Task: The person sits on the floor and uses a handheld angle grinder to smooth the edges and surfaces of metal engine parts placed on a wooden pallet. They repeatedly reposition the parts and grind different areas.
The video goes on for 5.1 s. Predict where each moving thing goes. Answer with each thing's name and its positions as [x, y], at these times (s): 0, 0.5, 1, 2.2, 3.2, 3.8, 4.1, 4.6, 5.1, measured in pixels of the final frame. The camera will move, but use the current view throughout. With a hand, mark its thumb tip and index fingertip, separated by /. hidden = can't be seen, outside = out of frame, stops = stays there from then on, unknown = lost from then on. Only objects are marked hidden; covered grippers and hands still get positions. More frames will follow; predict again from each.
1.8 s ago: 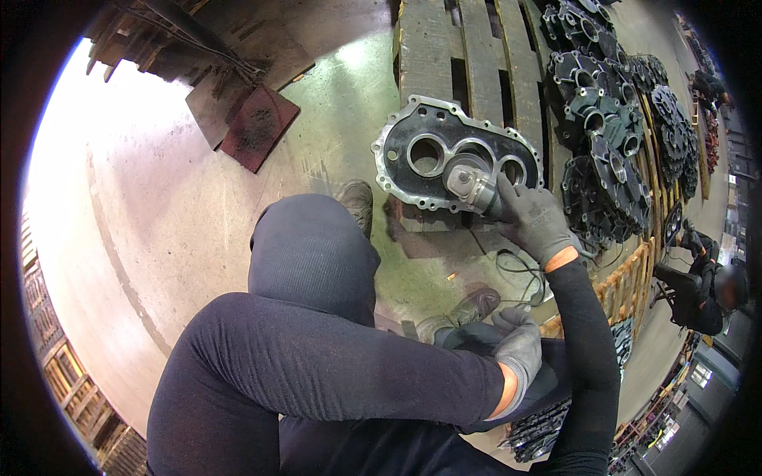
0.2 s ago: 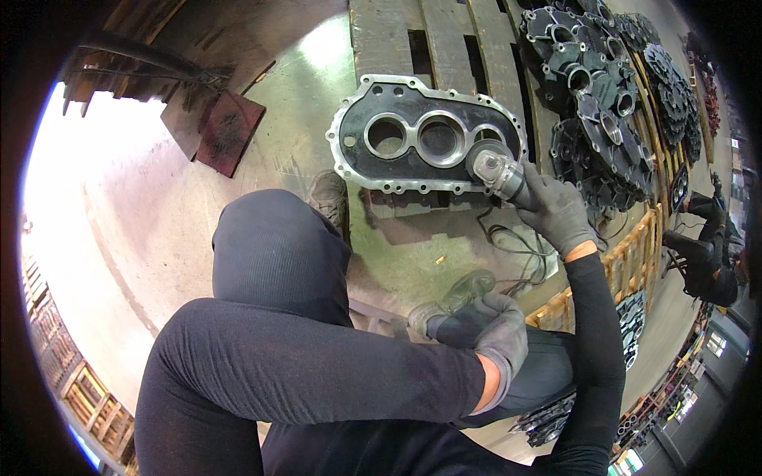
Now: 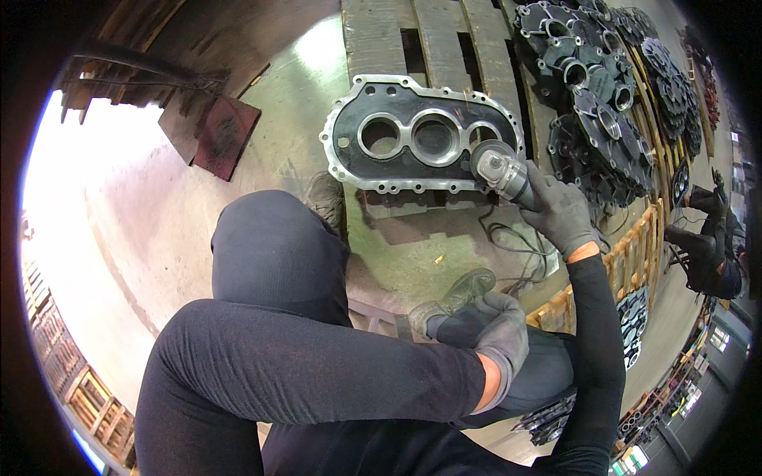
grey angle grinder: [523, 190] [537, 185] [536, 194] [529, 192] [547, 224] [527, 179] [515, 160] [482, 144] [451, 128]
left hand: [478, 343]/[487, 321] [478, 344]/[491, 324] [482, 344]/[487, 327] [486, 343]/[488, 329] [475, 346]/[482, 331] [483, 348]/[486, 327] [484, 343]/[484, 327] [485, 344]/[484, 325] [466, 338]/[467, 321]
right hand: [526, 214]/[529, 163] [537, 205]/[546, 160] [535, 214]/[546, 167] [515, 170]/[520, 161] [536, 209]/[556, 202] [512, 172]/[537, 160] [499, 156]/[526, 142] [463, 148]/[490, 122] [433, 138]/[459, 109]

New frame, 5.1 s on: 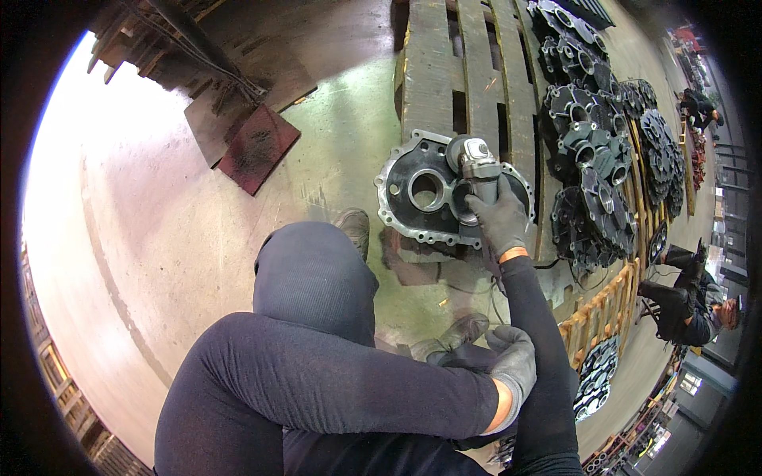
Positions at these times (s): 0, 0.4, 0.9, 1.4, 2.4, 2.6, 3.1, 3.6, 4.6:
grey angle grinder: [485, 193] [464, 182] [447, 194] [426, 224] [457, 283] [472, 287] [504, 289] [522, 273] [548, 261]
left hand: [488, 369]/[488, 356] [499, 366]/[499, 352] [522, 373]/[521, 360] [522, 375]/[521, 363] [513, 387]/[512, 380] [514, 386]/[513, 379] [522, 378]/[522, 371] [530, 379]/[529, 373] [514, 381]/[511, 376]
right hand: [469, 199]/[492, 177] [450, 189]/[478, 161] [431, 202]/[456, 170] [411, 238]/[432, 204] [445, 299]/[466, 263] [460, 301]/[479, 269] [491, 297]/[511, 279] [512, 271]/[526, 260] [550, 240]/[547, 243]

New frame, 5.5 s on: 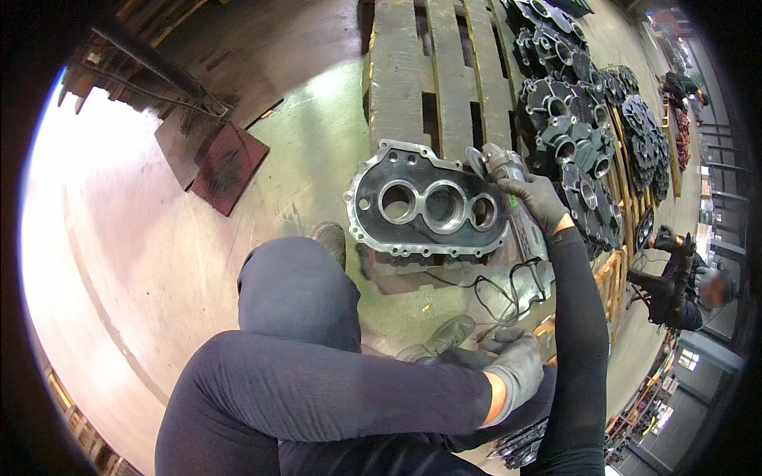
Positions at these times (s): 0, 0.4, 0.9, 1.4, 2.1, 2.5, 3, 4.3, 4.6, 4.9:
grey angle grinder: [516, 200] [495, 195] [469, 180] [438, 177] [393, 208] [390, 265] [421, 298] [497, 286] [516, 286] [533, 277]
left hand: [503, 379]/[501, 371] [501, 378]/[502, 364] [494, 381]/[493, 362] [498, 383]/[498, 358] [462, 392]/[471, 368] [451, 396]/[456, 387] [431, 407]/[434, 399] [452, 384]/[448, 381] [451, 384]/[450, 379] [458, 376]/[453, 372]
right hand: [501, 182]/[505, 185] [481, 177]/[484, 182] [451, 163]/[458, 167] [411, 160]/[424, 155] [378, 223]/[399, 190] [392, 283]/[401, 242] [427, 314]/[428, 270] [494, 304]/[506, 267] [507, 298]/[525, 266] [525, 273]/[539, 256]

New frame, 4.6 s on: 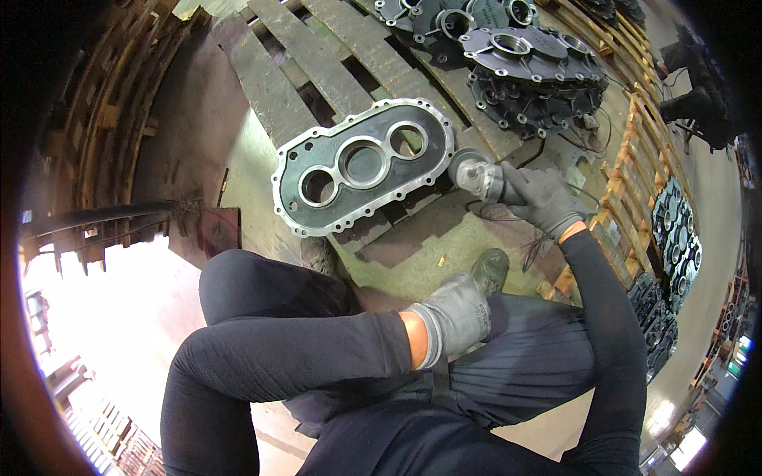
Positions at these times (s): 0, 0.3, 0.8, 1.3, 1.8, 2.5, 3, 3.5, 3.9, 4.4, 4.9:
grey angle grinder: [510, 190] [519, 169] [500, 152] [495, 198] [474, 233] [616, 191] [640, 189] [644, 186] [641, 191] [633, 188] [614, 163]
dark metal gearbox cover: [360, 165] [360, 165] [360, 165] [360, 165] [360, 165] [360, 165] [364, 161] [385, 181] [397, 175] [404, 184] [347, 137]
left hand: [457, 338]/[454, 332] [465, 325]/[459, 322] [465, 331]/[461, 321] [463, 325]/[461, 319] [459, 327]/[463, 321] [400, 212]/[396, 205] [370, 185]/[371, 169] [378, 206]/[390, 180] [369, 180]/[373, 162] [389, 192]/[386, 182] [344, 147]/[337, 145]
right hand: [511, 209]/[504, 162] [501, 170]/[514, 143] [479, 130]/[488, 139] [492, 174]/[493, 187] [469, 219]/[469, 225] [661, 164]/[615, 144] [675, 166]/[641, 146] [681, 164]/[647, 139] [677, 164]/[646, 142] [667, 159]/[635, 142] [643, 122]/[610, 114]

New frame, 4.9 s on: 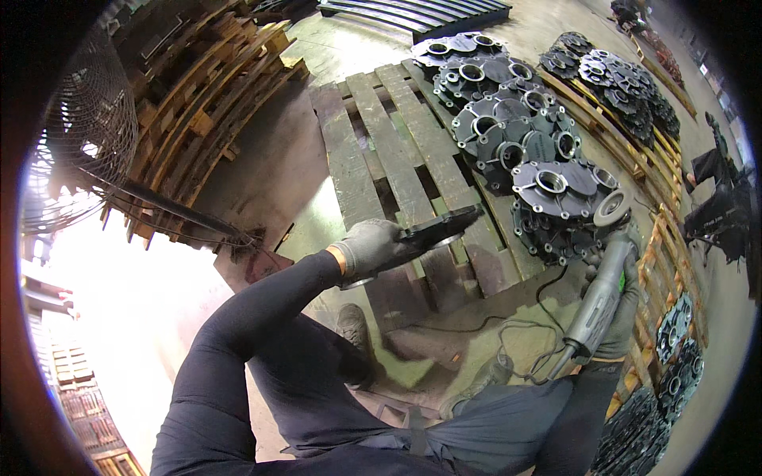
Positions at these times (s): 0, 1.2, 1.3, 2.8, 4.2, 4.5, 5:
grey angle grinder: [605, 289] [586, 294] [587, 294] [566, 276] [629, 450] [634, 459] [595, 376]
dark metal gearbox cover: [411, 242] [376, 84] [375, 83] [349, 101] [359, 92] stops
left hand: [405, 247]/[399, 243] [381, 74]/[373, 70] [383, 73]/[375, 70] [350, 130]/[343, 114] [590, 369]/[584, 356] outside/[606, 455] [575, 406]/[565, 385]
right hand: [633, 255]/[609, 250] [608, 282]/[581, 287] [609, 284]/[582, 290] [573, 262]/[561, 267] [655, 447]/[653, 427] [650, 458]/[654, 442] [626, 464]/[637, 469]

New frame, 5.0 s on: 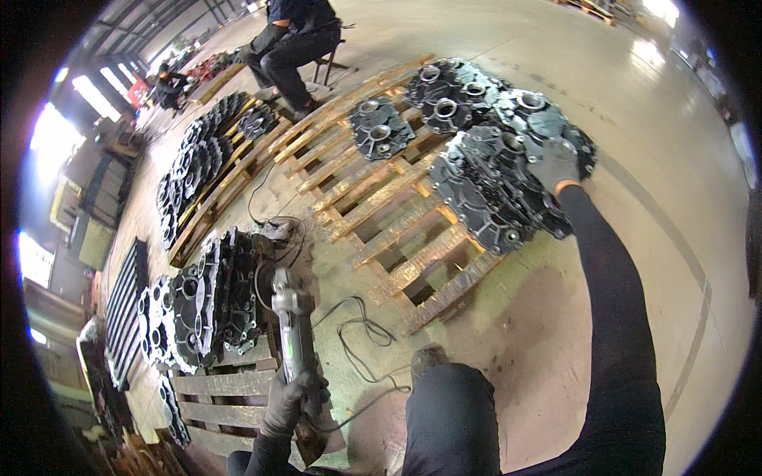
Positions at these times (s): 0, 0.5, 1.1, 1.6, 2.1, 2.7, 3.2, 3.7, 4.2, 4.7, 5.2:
grey angle grinder: [296, 339] [295, 375] [288, 396] [301, 391] [315, 408] [204, 441] outside outside outside [250, 444] [253, 412]
dark metal gearbox cover: [544, 123] [539, 124] [517, 122] [510, 140] [500, 99] [291, 355] [228, 394] [266, 410] [249, 452] [251, 443] [251, 443]
left hand: [311, 374]/[313, 365] [308, 404]/[306, 404] [300, 426]/[299, 420] [315, 424]/[311, 419] [326, 446]/[319, 437] [230, 463]/[229, 457] outside outside outside [277, 470]/[289, 455] [302, 455]/[305, 449]
right hand: [531, 169]/[546, 141] [536, 178]/[539, 146] [501, 163]/[510, 145] [484, 193]/[504, 159] [469, 125]/[478, 117] [222, 335]/[236, 360] [187, 407]/[191, 412] [243, 449]/[238, 439] [228, 470]/[242, 471] [229, 442]/[242, 435] [237, 415]/[243, 405]

